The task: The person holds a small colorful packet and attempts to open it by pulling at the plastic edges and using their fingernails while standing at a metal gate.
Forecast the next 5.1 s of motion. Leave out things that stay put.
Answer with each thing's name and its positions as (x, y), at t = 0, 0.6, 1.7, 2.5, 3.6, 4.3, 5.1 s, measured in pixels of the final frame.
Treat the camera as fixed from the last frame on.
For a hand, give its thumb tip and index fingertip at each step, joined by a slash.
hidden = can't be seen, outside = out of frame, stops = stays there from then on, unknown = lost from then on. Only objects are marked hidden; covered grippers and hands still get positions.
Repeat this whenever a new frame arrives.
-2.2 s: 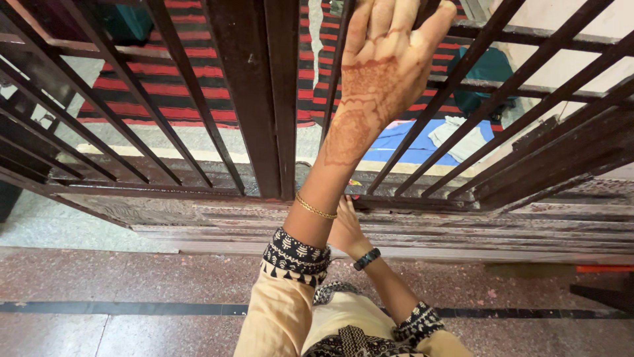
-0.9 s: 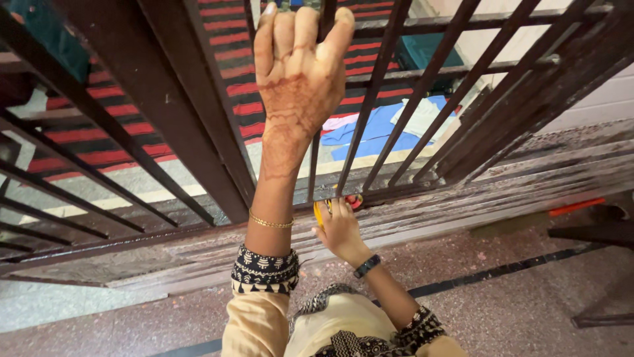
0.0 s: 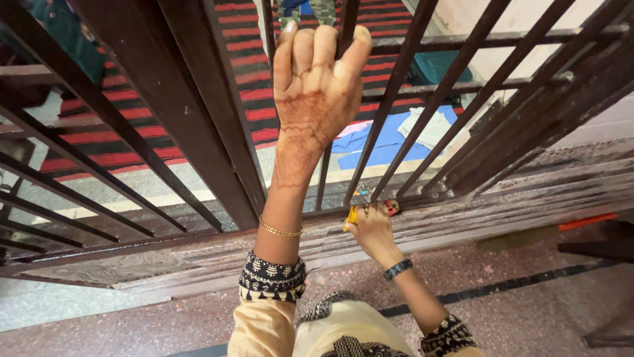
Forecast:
small colorful yellow and red packet: (372, 210) (355, 209) (327, 207) (327, 214) (329, 211) (329, 209) (363, 201)
left hand: (340, 58)/(359, 28) (340, 58)/(353, 26) (342, 47)/(359, 22) (352, 48)/(365, 25) (343, 47)/(359, 21) (342, 48)/(364, 16) (338, 49)/(362, 14)
right hand: (344, 224)/(358, 211) (325, 225)/(338, 213) (304, 230)/(305, 217) (302, 242)/(296, 218) (305, 231)/(308, 210) (312, 221)/(320, 198) (350, 209)/(348, 205)

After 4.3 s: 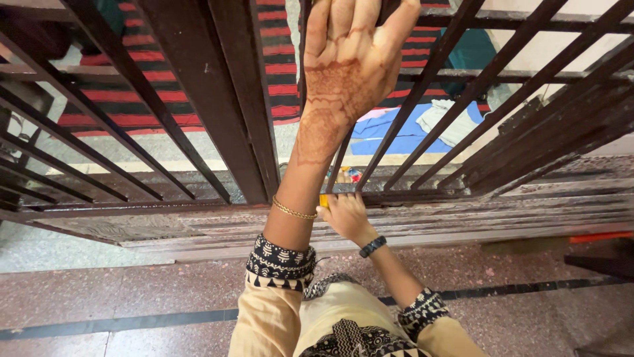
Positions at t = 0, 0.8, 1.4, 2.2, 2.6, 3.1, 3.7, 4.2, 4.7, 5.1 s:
small colorful yellow and red packet: (338, 198) (373, 194) (385, 196) (419, 195) (393, 198) (333, 199) (328, 197) (336, 199) stops
left hand: (380, 30)/outside (376, 30)/outside (372, 36)/outside (371, 36)/outside (367, 38)/outside (374, 29)/outside stops
right hand: (319, 208)/(330, 186) (359, 200)/(357, 196) (368, 201)/(368, 193) (402, 201)/(401, 193) (374, 205)/(375, 202) (314, 216)/(312, 205) (305, 215)/(301, 201) (316, 211)/(316, 201) (315, 212)/(321, 197) (321, 208)/(326, 197)

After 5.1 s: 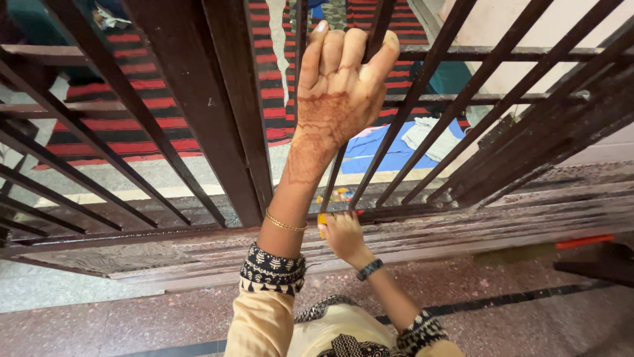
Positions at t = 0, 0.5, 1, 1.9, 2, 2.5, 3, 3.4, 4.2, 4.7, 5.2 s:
small colorful yellow and red packet: (339, 216) (350, 215) (355, 215) (369, 211) (370, 211) (380, 210) (390, 211) (393, 211) (409, 216) (415, 213) (411, 206)
left hand: (367, 60)/(386, 34) (371, 61)/(388, 33) (372, 56)/(388, 34) (376, 53)/(388, 31) (376, 52)/(389, 31) (378, 51)/(388, 27) (376, 56)/(388, 29) (373, 65)/(385, 38) (357, 57)/(375, 28) (335, 50)/(353, 29) (317, 40)/(325, 50)
right hand: (321, 227)/(325, 215) (332, 223)/(338, 213) (334, 224)/(343, 209) (350, 216)/(359, 212) (352, 219)/(360, 211) (361, 211)/(367, 207) (372, 212)/(379, 218) (375, 204)/(384, 194) (391, 226)/(397, 211) (396, 224)/(400, 212) (397, 215)/(399, 209)

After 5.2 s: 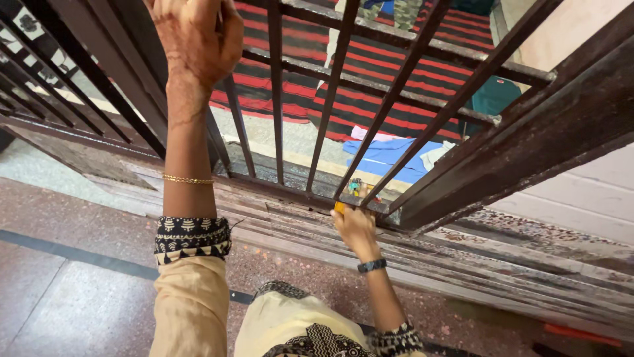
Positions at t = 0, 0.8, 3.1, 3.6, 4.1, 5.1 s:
small colorful yellow and red packet: (353, 209) (333, 201) (294, 197) (283, 196) (277, 192) (265, 186)
left hand: (218, 6)/(221, 16) (230, 13)/(235, 8) unknown
right hand: (333, 212)/(343, 210) (314, 211)/(323, 198) (272, 213)/(281, 183) (264, 217)/(269, 182) (260, 214)/(262, 179) (257, 202)/(254, 176)

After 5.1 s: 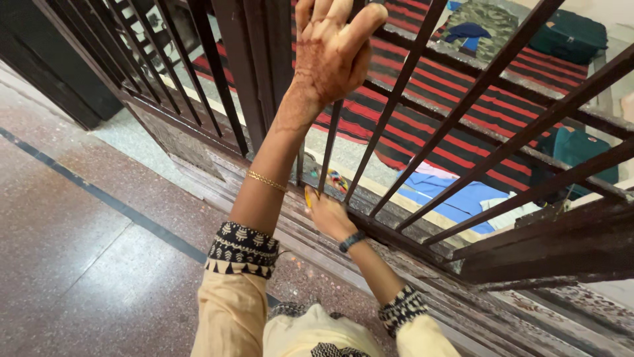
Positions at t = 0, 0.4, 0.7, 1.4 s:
small colorful yellow and red packet: (319, 197) (319, 197) (329, 200) (348, 210)
right hand: (307, 211)/(310, 185) (306, 208)/(311, 182) (321, 212)/(319, 190) (334, 213)/(341, 194)

